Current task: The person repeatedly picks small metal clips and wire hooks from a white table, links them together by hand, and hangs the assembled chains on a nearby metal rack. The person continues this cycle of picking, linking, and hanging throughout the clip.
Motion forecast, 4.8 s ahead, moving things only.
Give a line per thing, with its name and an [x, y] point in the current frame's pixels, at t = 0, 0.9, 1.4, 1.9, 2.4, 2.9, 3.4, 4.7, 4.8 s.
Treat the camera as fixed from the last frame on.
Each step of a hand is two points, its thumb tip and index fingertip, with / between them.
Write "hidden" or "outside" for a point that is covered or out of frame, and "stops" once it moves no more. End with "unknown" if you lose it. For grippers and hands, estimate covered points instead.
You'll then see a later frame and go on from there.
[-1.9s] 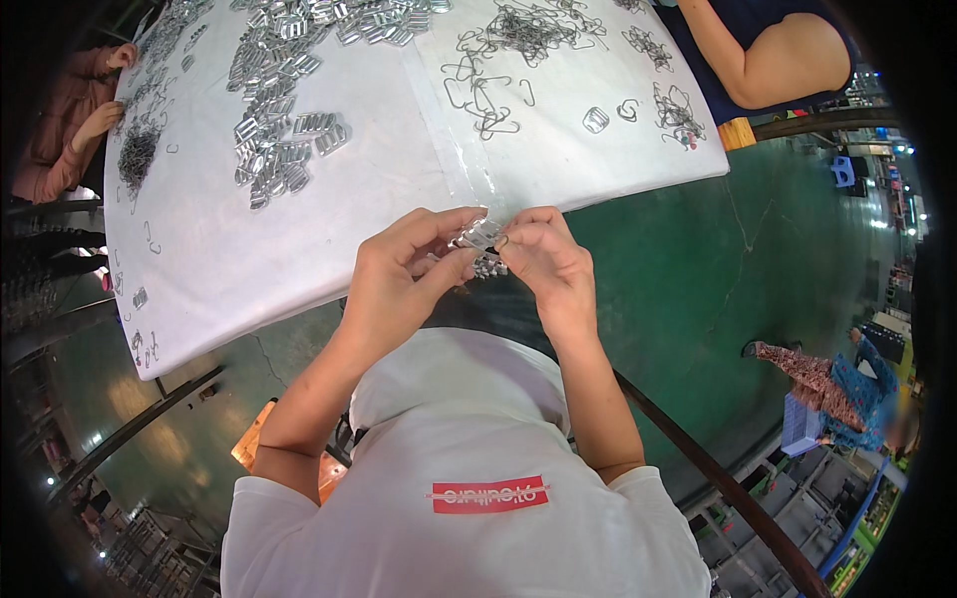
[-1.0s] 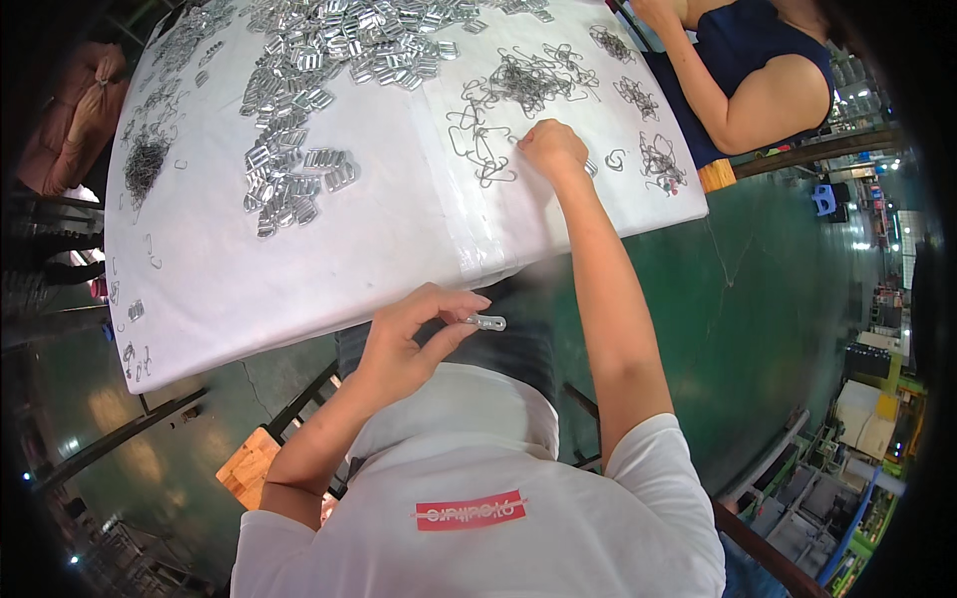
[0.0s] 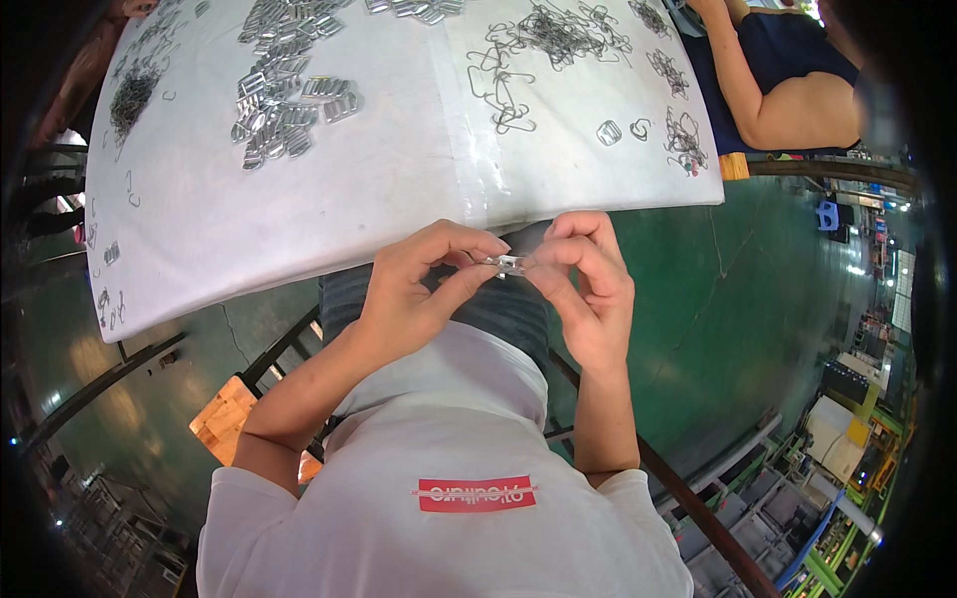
chain of linked metal clips: [504, 265] [471, 278] [483, 266] [497, 263] [492, 273] [485, 287] [481, 283] [501, 283] [493, 282]
ridged silver metal clip: [326, 87] [317, 87] [464, 188] [499, 226] [504, 275] [490, 287] [491, 284] hidden hidden
bent wire hook: [528, 266] [501, 275] [529, 256] hidden hidden hidden hidden hidden hidden
bent wire hook: hidden hidden hidden hidden [522, 121] [501, 115] [497, 114] [535, 280] [530, 278]
left hand: [486, 272]/[497, 247] [324, 90]/[309, 90] [456, 201]/[464, 164] [489, 248]/[478, 215] [480, 277]/[496, 259] [473, 294]/[488, 277] [475, 293]/[485, 272] [493, 297]/[499, 274] [457, 237]/[463, 215]
right hand: [529, 271]/[533, 263] [507, 281]/[513, 271] [503, 265]/[508, 257] [508, 254]/[514, 248] [515, 252]/[512, 241] [502, 118]/[512, 124] [498, 119]/[509, 118] [537, 285]/[541, 280] [533, 282]/[538, 280]

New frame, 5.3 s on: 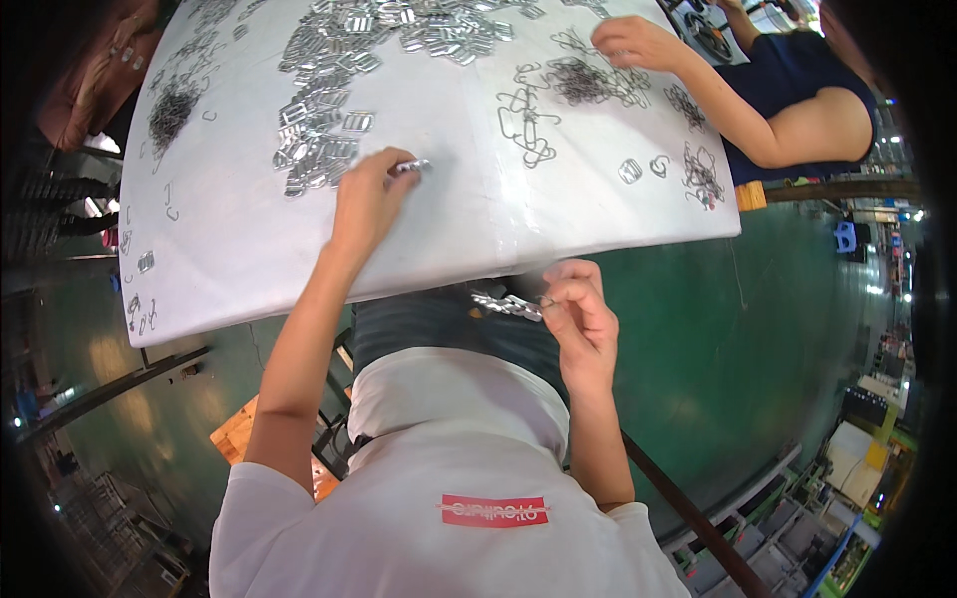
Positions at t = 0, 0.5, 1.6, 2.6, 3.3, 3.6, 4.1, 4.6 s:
chain of linked metal clips: [508, 305] [530, 301] [516, 298] [516, 328] [504, 294] [510, 290] stops
ridged silver metal clip: [410, 166] [523, 278] [533, 272] [521, 329] [510, 294] [520, 288] hidden hidden
bent wire hook: hidden hidden hidden [516, 103] [531, 158] [552, 274] [549, 291] [553, 285]
left hand: [414, 173]/[413, 154] [504, 295]/[514, 257] [511, 276]/[525, 259] [505, 335]/[521, 320] [493, 305]/[504, 281] [502, 298]/[510, 274] [509, 298]/[519, 273] [480, 275]/[494, 247]
right hand: [539, 311]/[543, 303] [543, 296]/[548, 291] [536, 299]/[537, 293] [524, 99]/[535, 101] [539, 147]/[536, 147] [552, 285]/[557, 276] [540, 300]/[548, 290] [544, 295]/[549, 287]

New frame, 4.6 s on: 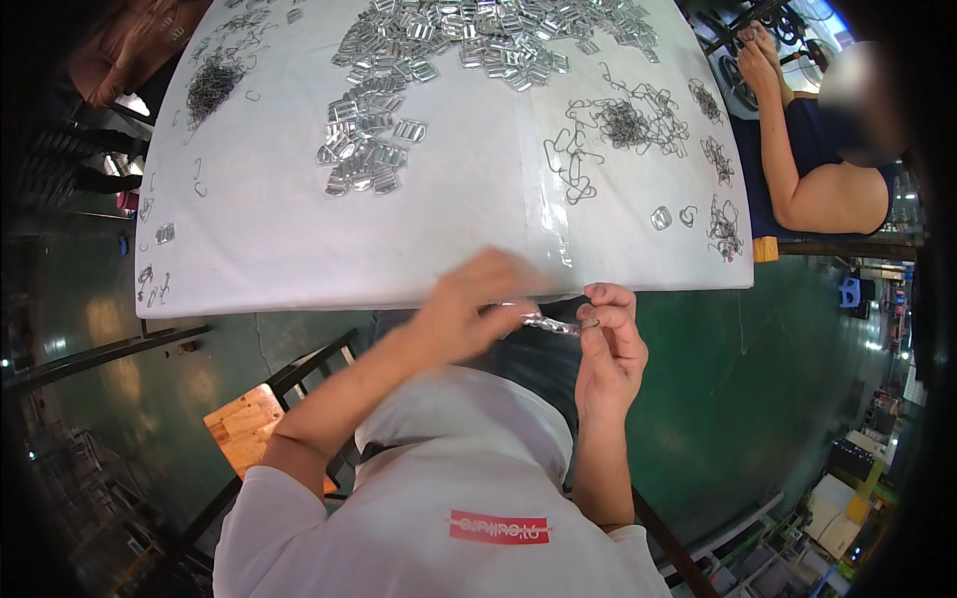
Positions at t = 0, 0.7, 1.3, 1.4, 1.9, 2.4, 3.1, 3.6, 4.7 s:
chain of linked metal clips: [547, 323] [543, 322] [554, 322] [559, 321] [554, 353] [542, 345] [549, 340] [555, 337] [544, 322]
ridged silver metal clip: [410, 132] [537, 264] [572, 309] [576, 313] [562, 354] [549, 345] hidden hidden hidden
ridged silver metal clip: hidden hidden hidden hidden [385, 179] [385, 179] [385, 179] [385, 179] [535, 273]
bent wire hook: [588, 323] [569, 315] hidden hidden hidden hidden hidden hidden hidden
bent wire hook: hidden hidden hidden hidden [573, 142] [567, 182] [572, 344] [580, 336] [570, 320]
left hand: [517, 303]/[536, 278] [526, 282]/[542, 246] [548, 316]/[576, 274] [548, 320]/[572, 277] [542, 359]/[564, 332] [529, 349]/[542, 335] [531, 345]/[536, 325] [534, 342]/[537, 332] [514, 290]/[521, 269]
right hand: [578, 331]/[583, 324] [562, 323]/[570, 320] [559, 328]/[568, 320] [555, 328]/[563, 321] [566, 143]/[575, 148] [574, 184]/[571, 184] [572, 350]/[577, 341] [574, 338]/[578, 334] [568, 319]/[571, 317]

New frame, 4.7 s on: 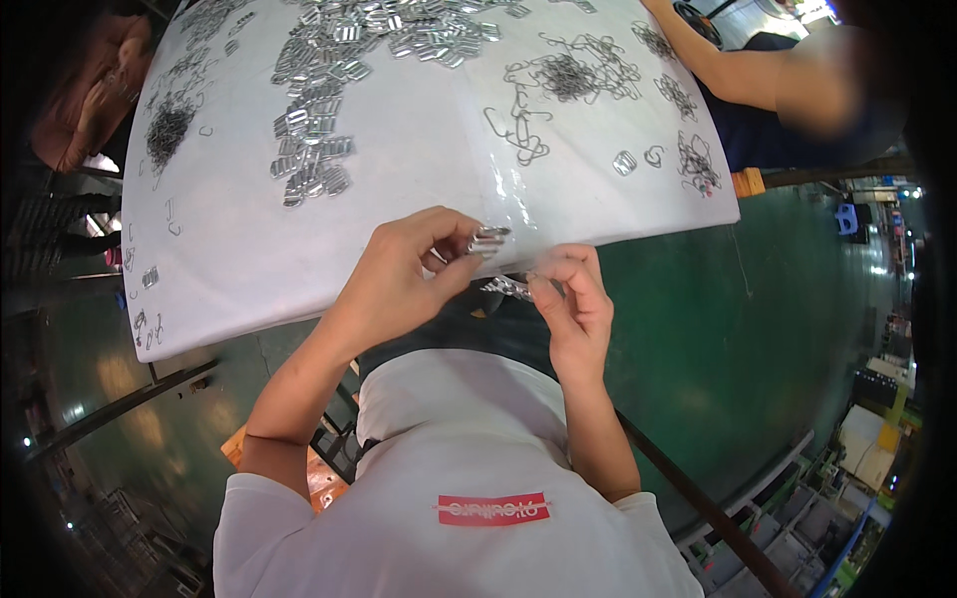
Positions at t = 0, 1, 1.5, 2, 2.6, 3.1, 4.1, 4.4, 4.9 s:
chain of linked metal clips: [507, 287] [513, 282] [519, 308] [518, 300] [516, 298] [508, 296] [500, 300] [517, 292] [519, 295]
ridged silver metal clip: [487, 239] [517, 262] [525, 310] [523, 300] hidden hidden hidden hidden hidden
ridged silver metal clip: hidden hidden [335, 181] [335, 181] [335, 181] [335, 181] [487, 243] [509, 261] [534, 274]
bent wire hook: hidden hidden [542, 115] [552, 148] [539, 299] [546, 288] [523, 293] hidden hidden
left hand: [468, 260]/[472, 238] [503, 269]/[514, 247] [502, 318]/[514, 292] [501, 312]/[510, 286] [505, 309]/[518, 283] [500, 305]/[511, 282] [464, 251]/[460, 225] [507, 278]/[493, 255] [507, 279]/[520, 255]
right hand: [531, 280]/[535, 278] [526, 278]/[531, 275] [546, 119]/[544, 116] [555, 153]/[557, 150] [543, 306]/[546, 296] [537, 298]/[539, 285] [522, 299]/[524, 289] [532, 284]/[537, 276] [525, 294]/[527, 285]

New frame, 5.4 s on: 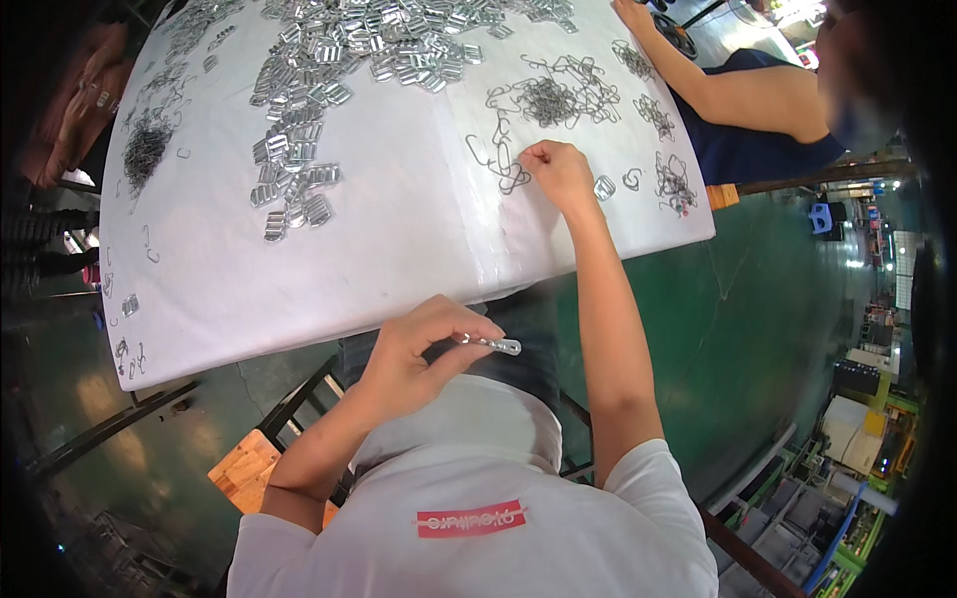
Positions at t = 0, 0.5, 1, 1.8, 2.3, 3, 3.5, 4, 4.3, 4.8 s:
chain of linked metal clips: [492, 344] [481, 341] [486, 335] [494, 332] [496, 331] [488, 324] [495, 329] [508, 333] [513, 346] [521, 344]
ridged silver metal clip: [325, 175] [325, 175] [325, 175] [325, 175] [325, 175] [337, 167] [467, 261] [502, 315] [518, 319] [552, 311]
bent wire hook: hidden [511, 105] [513, 161] [528, 333] [540, 324] [509, 319] [514, 324] hidden hidden hidden
left hand: [479, 349]/[491, 333] [466, 346]/[477, 331] [472, 342]/[481, 324] [487, 341]/[497, 319] [488, 342]/[497, 324] [337, 179]/[335, 170] [465, 275]/[464, 236] [498, 326]/[501, 291] [514, 329]/[522, 299] [530, 325]/[556, 296]
right hand: [519, 161]/[522, 161] [515, 107]/[515, 106] [513, 149]/[511, 154] [531, 339]/[533, 333] [531, 328]/[533, 324] [506, 331]/[505, 327] [513, 328]/[513, 321] [520, 329]/[522, 323] [522, 336]/[525, 329] [535, 336]/[531, 328]

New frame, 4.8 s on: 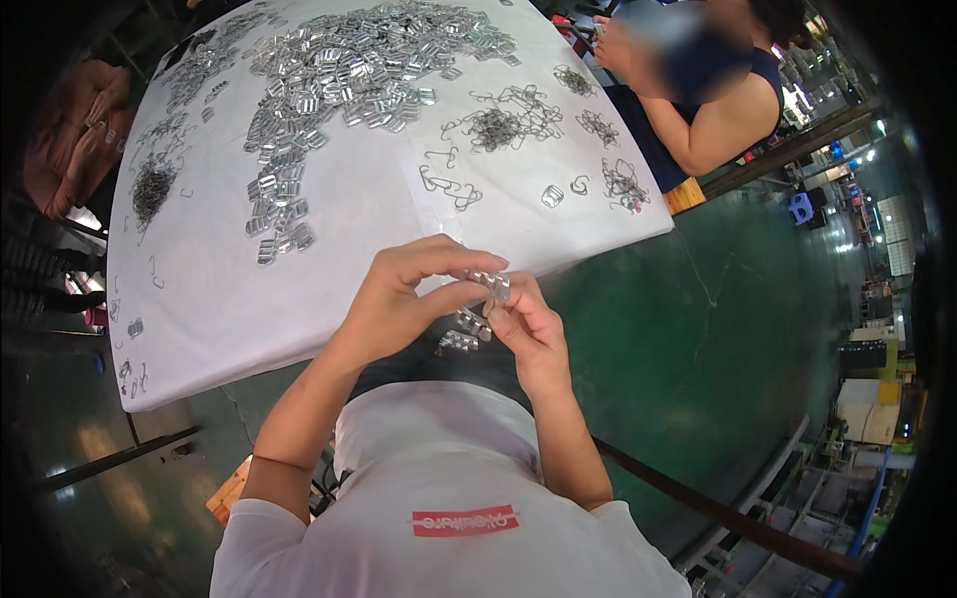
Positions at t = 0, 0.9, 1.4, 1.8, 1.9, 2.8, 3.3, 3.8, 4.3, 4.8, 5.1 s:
chain of linked metal clips: [471, 321] [481, 326] [472, 330] [467, 326] [467, 325] [462, 310] [462, 309] [441, 317] [445, 316] [467, 305] [465, 301]
ridged silver metal clip: [489, 283] [479, 318] [471, 324] [474, 322] [473, 321] [470, 304] hidden hidden hidden hidden hidden
ridged silver metal clip: [266, 253] [266, 253] [266, 253] [266, 253] [266, 253] [266, 253] [266, 253] [270, 253] [275, 254] [452, 278] [468, 274]
bent wire hook: hidden hidden [479, 152] [507, 160] [503, 161] [492, 304] [492, 311] [498, 295] [482, 302] hidden hidden
left hand: [473, 300]/[492, 270] [473, 338]/[485, 319] [464, 338]/[475, 317] [461, 337]/[470, 319] [460, 335]/[469, 317] [460, 319]/[458, 298] [467, 321]/[470, 299] [295, 257]/[290, 243] [276, 270]/[273, 257] [449, 300]/[439, 272] [450, 287]/[452, 264]
right hand: [486, 317]/[483, 311] [452, 135]/[465, 133] [479, 149]/[482, 154] [496, 164]/[500, 166] [492, 164]/[496, 162] [501, 300]/[506, 293] [489, 306]/[496, 300] [498, 299]/[504, 291] [479, 304]/[485, 299] [479, 291]/[488, 286] [481, 289]/[488, 284]

